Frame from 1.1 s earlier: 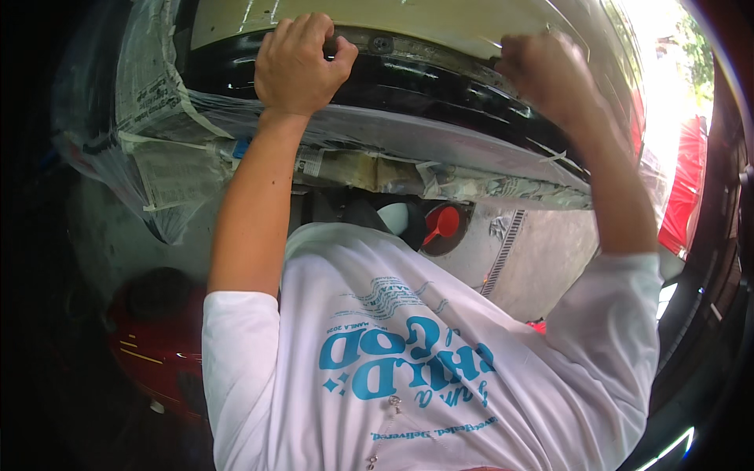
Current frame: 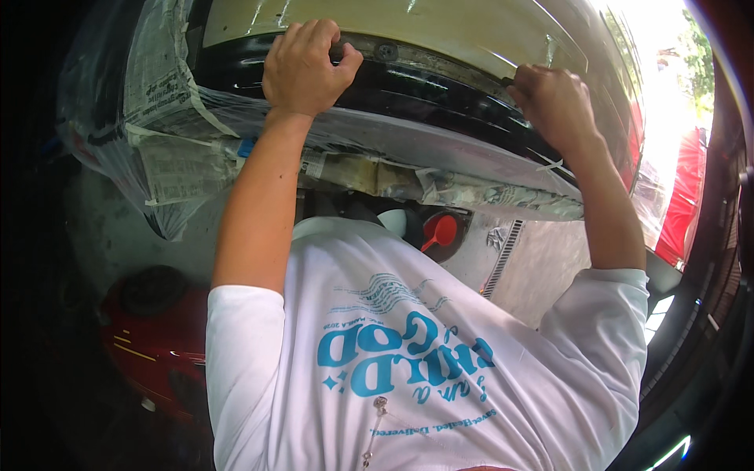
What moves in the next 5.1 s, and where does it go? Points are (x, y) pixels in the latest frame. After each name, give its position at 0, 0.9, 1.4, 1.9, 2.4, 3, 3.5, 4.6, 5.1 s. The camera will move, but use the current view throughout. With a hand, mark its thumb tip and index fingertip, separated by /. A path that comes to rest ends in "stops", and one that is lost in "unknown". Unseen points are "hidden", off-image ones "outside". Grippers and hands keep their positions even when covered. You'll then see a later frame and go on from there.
small dark scraper: (508, 82) (516, 82) (509, 96) (505, 97) (511, 92) (507, 84) (510, 83) (493, 69) (487, 71)
right hand: (515, 87)/(525, 81) (522, 90)/(530, 82) (512, 98)/(521, 95) (509, 101)/(517, 96) (514, 98)/(524, 95) (513, 92)/(520, 88) (517, 91)/(525, 86) (502, 74)/(514, 69) (503, 67)/(514, 59)

